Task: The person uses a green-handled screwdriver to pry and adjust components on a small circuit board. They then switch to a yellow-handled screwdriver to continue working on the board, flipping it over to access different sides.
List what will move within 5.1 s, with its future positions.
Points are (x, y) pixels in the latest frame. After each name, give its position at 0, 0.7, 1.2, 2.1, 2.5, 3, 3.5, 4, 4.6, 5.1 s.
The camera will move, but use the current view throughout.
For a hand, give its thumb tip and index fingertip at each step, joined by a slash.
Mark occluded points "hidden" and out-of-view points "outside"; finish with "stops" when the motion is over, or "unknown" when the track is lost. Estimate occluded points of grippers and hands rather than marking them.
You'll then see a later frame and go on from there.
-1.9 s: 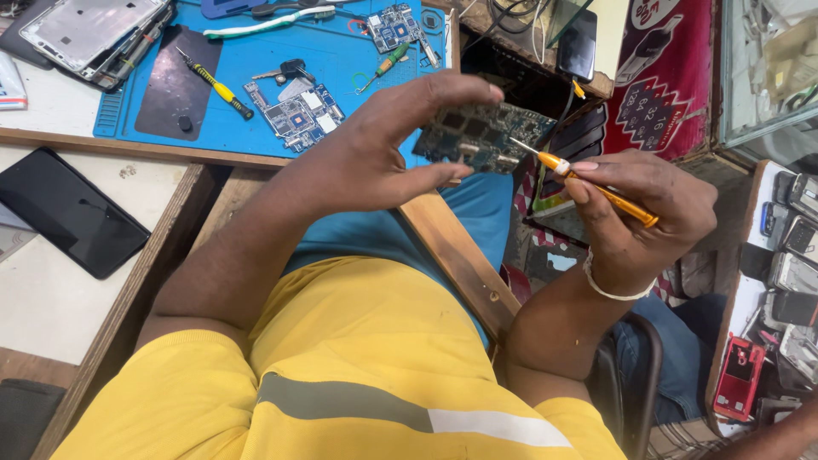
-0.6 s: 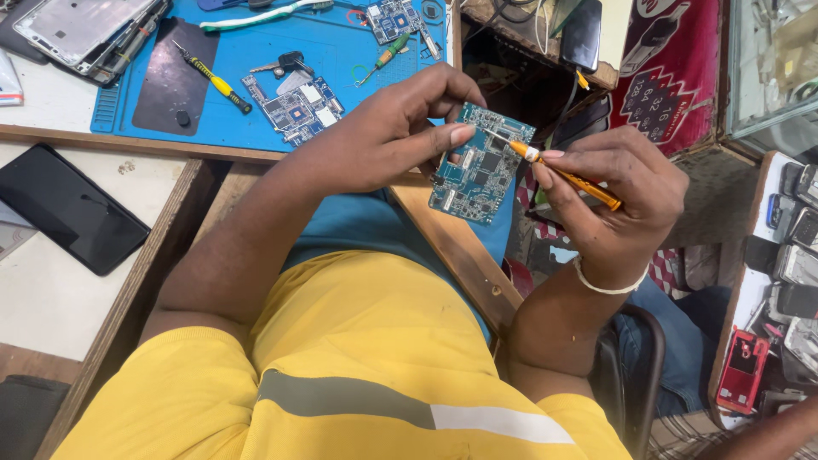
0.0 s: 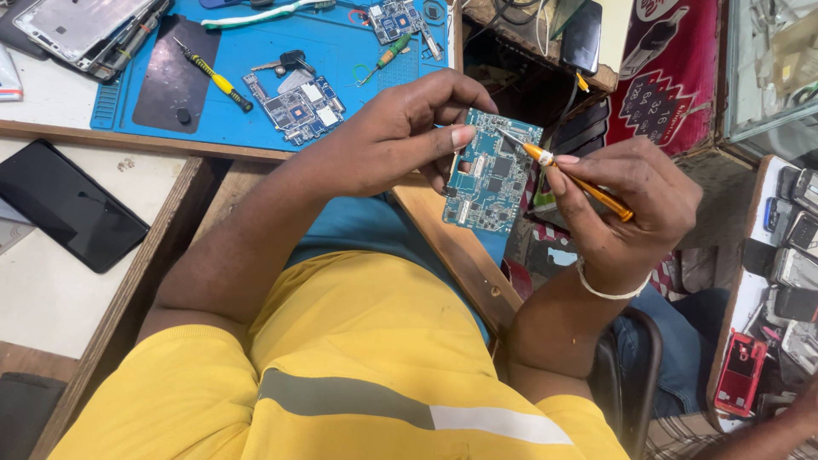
teal circuit board with gold pads: (491, 171) (497, 164) (501, 161) (499, 150) (490, 140) (481, 122) (495, 122) (546, 134) (517, 151) (510, 144)
orange-yellow screwdriver: (569, 175) (573, 175) (598, 174) (589, 193) (573, 207) (565, 188) (619, 183) (619, 128) (574, 135) (617, 200)
left hand: (469, 130)/(491, 111) (463, 131)/(491, 105) (465, 128)/(492, 99) (462, 119)/(499, 90) (460, 149)/(481, 107) (459, 108)/(433, 115) (450, 102)/(442, 117) (494, 140)/(497, 143) (489, 164)/(492, 141) (489, 159)/(484, 139)
right hand: (552, 162)/(574, 157) (561, 161)/(581, 155) (584, 157)/(606, 153) (576, 180)/(594, 175) (560, 198)/(580, 189) (557, 184)/(575, 178) (606, 166)/(626, 163) (592, 128)/(610, 118) (545, 151)/(564, 128) (626, 220)/(614, 176)

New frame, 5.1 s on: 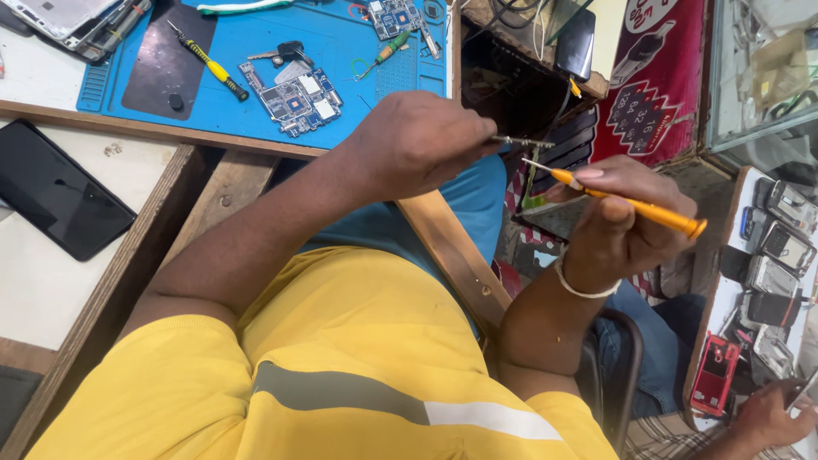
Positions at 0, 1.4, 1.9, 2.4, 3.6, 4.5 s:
teal circuit board with gold pads: (511, 141) (515, 154) (514, 154) (513, 160) stops
orange-yellow screwdriver: (613, 198) (609, 167) (609, 168) (613, 174) stops
left hand: (490, 155)/(487, 135) (499, 169)/(500, 147) (495, 170)/(498, 149) (504, 174)/(504, 157) (501, 170)/(509, 145) (499, 171)/(508, 146)
right hand: (622, 217)/(610, 175) (643, 167)/(610, 154) (636, 169)/(606, 154) stops

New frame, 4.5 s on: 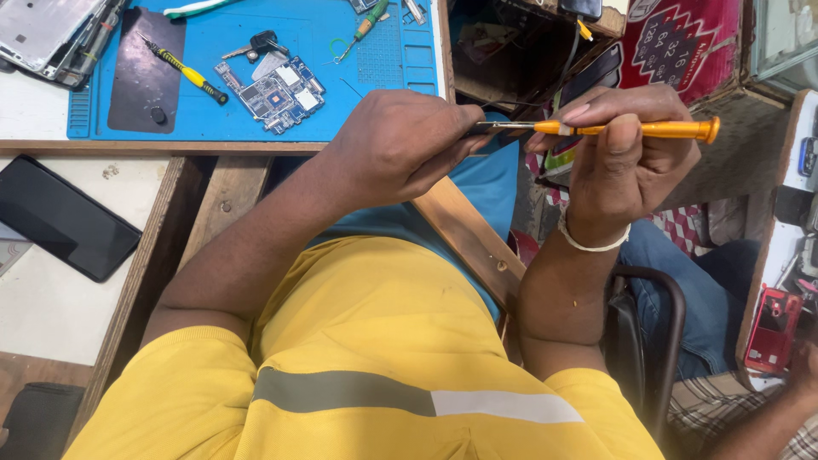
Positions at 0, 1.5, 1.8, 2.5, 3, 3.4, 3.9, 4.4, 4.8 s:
orange-yellow screwdriver: (606, 129) (615, 119) (621, 113) (621, 110) (624, 107) (623, 107) (624, 110) (630, 106) (640, 106)
left hand: (476, 146)/(479, 116) (477, 140)/(482, 102) (476, 138)/(479, 99) (479, 136)/(481, 101) (480, 134)/(482, 100) (478, 135)/(479, 101) (480, 138)/(482, 103) (479, 131)/(484, 97) (474, 128)/(476, 93)
right hand: (629, 131)/(597, 110) (642, 125)/(609, 103) (658, 114)/(619, 98) (663, 108)/(621, 96) (667, 103)/(625, 91) (666, 106)/(624, 92) (666, 110)/(623, 96) (669, 108)/(627, 93) (684, 106)/(634, 101)

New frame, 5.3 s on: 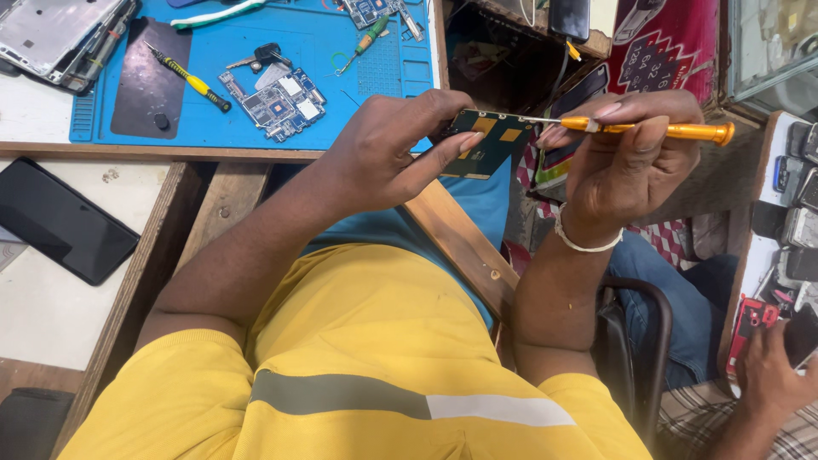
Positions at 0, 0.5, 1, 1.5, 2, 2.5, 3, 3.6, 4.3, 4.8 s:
teal circuit board with gold pads: (484, 142) (484, 143) (477, 138) (479, 143) (477, 139) (472, 130) (478, 123) (480, 142) (468, 161) (478, 156)
orange-yellow screwdriver: (626, 128) (624, 129) (632, 129) (629, 131) (624, 129) (607, 135) (609, 111) (565, 105) (548, 130) (562, 116)
left hand: (471, 145)/(474, 111) (470, 146)/(473, 115) (465, 140)/(466, 109) (466, 142)/(467, 114) (464, 138)/(466, 108) (466, 122)/(468, 85) (465, 121)/(486, 73) (469, 127)/(473, 75) (460, 137)/(472, 96) (460, 134)/(470, 93)
right hand: (664, 130)/(625, 117) (660, 132)/(621, 119) (670, 133)/(629, 115) (664, 137)/(625, 119) (656, 133)/(620, 118) (619, 144)/(601, 114) (597, 112)/(593, 84) (511, 131)/(543, 87) (508, 141)/(531, 116) (517, 143)/(543, 103)

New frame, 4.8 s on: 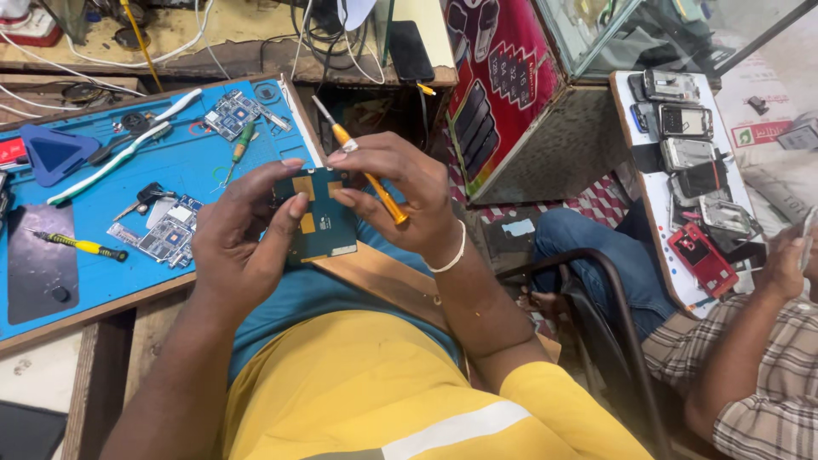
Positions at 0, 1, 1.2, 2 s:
teal circuit board with gold pads: (317, 215) (326, 229) (319, 221) (311, 217)
orange-yellow screwdriver: (360, 162) (360, 182) (362, 169) (368, 165)
left hand: (302, 202)/(292, 170) (311, 210)/(298, 186) (308, 207)/(296, 172) (301, 211)/(283, 174)
right hand: (339, 194)/(338, 160) (336, 202)/(332, 180) (338, 193)/(334, 165) (344, 174)/(347, 161)

